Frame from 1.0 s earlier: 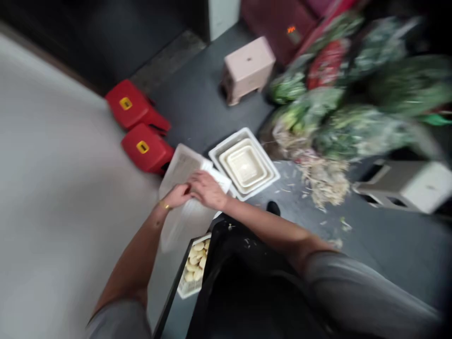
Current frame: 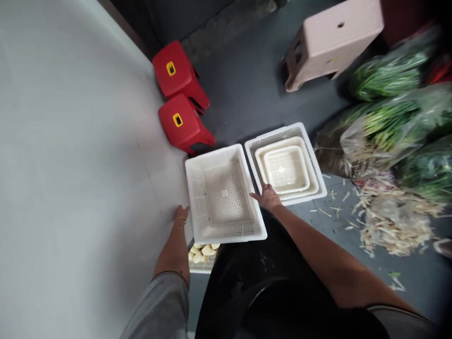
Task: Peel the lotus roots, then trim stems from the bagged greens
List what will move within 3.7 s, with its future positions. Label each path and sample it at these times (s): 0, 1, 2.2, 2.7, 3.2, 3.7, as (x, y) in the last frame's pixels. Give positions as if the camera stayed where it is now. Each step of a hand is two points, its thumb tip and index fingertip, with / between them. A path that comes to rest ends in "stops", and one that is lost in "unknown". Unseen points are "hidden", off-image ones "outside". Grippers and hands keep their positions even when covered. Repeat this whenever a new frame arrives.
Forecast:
large white perforated basket: (225, 196) (224, 194) (225, 228) (231, 248) outside outside
right hand: (251, 194)/(260, 186) (251, 184)/(254, 179) (273, 203)/(275, 201) (299, 212)/(305, 211) outside outside

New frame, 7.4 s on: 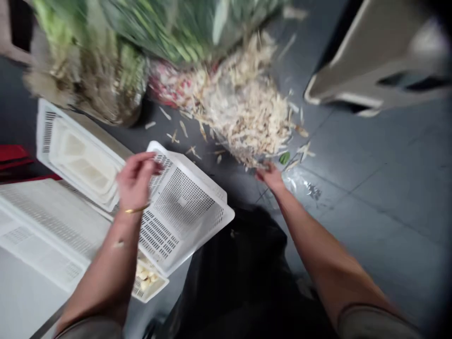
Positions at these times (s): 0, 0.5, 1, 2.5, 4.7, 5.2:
clear plastic bag of peelings: (247, 108) (247, 121) (245, 114) (244, 122) (209, 127) (199, 127)
handful of loose peelings: hidden hidden hidden hidden (267, 113) (255, 112)
left hand: (154, 164)/(155, 155) (227, 122)/(220, 105) (208, 112)/(185, 102) (217, 78)/(218, 81) unknown
right hand: (257, 169)/(259, 167) (261, 106)/(266, 91) (280, 136)/(300, 113) (219, 93)/(215, 89) (260, 124)/(252, 108) (219, 104)/(220, 99)

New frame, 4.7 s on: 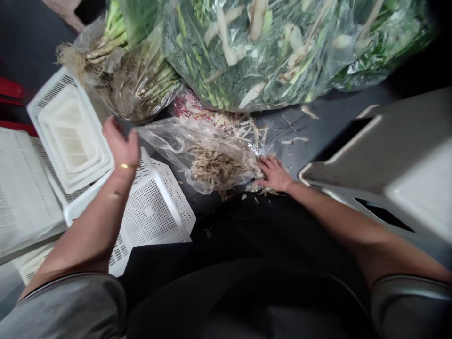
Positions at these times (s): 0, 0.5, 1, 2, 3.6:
clear plastic bag of peelings: (210, 158) (201, 157) (197, 162) stops
handful of loose peelings: (263, 179) (252, 177) (252, 177) (252, 177) (261, 170)
right hand: (255, 180)/(254, 163) (227, 146)/(231, 141) (218, 143)/(210, 141) (240, 136)/(241, 126) (274, 159)/(267, 157)

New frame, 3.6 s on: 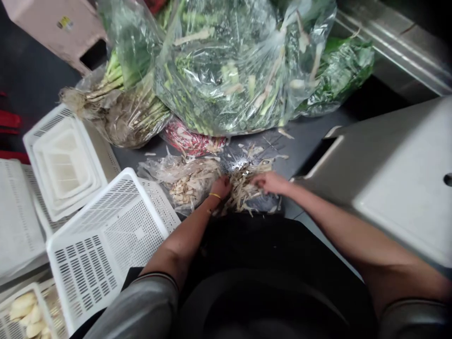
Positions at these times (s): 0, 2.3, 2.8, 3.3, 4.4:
handful of loose peelings: (244, 190) (226, 219) (225, 214) (234, 212) (221, 204)
left hand: (229, 187)/(228, 183) (236, 250)/(232, 245) (230, 210)/(220, 198) (232, 224)/(230, 194) (229, 199)/(231, 191)
right hand: (258, 178)/(252, 175) (232, 207)/(229, 199) (236, 209)/(228, 199) unknown

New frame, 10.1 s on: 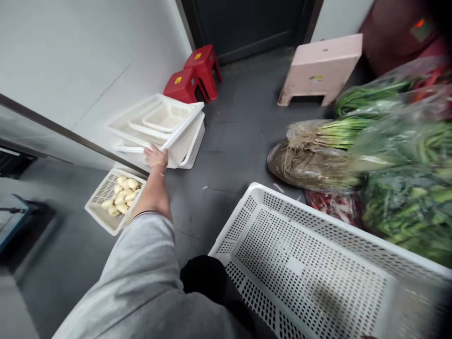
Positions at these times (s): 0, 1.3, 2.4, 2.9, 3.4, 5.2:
stack of nested white baskets: (160, 121) (285, 185) stops
clear plastic bag of peelings: hidden (390, 302) outside outside outside outside
left hand: (162, 150)/(148, 146) (242, 141)/(232, 124) (401, 294)/(366, 276) (405, 247)/(397, 242) (336, 253)/(325, 229) outside

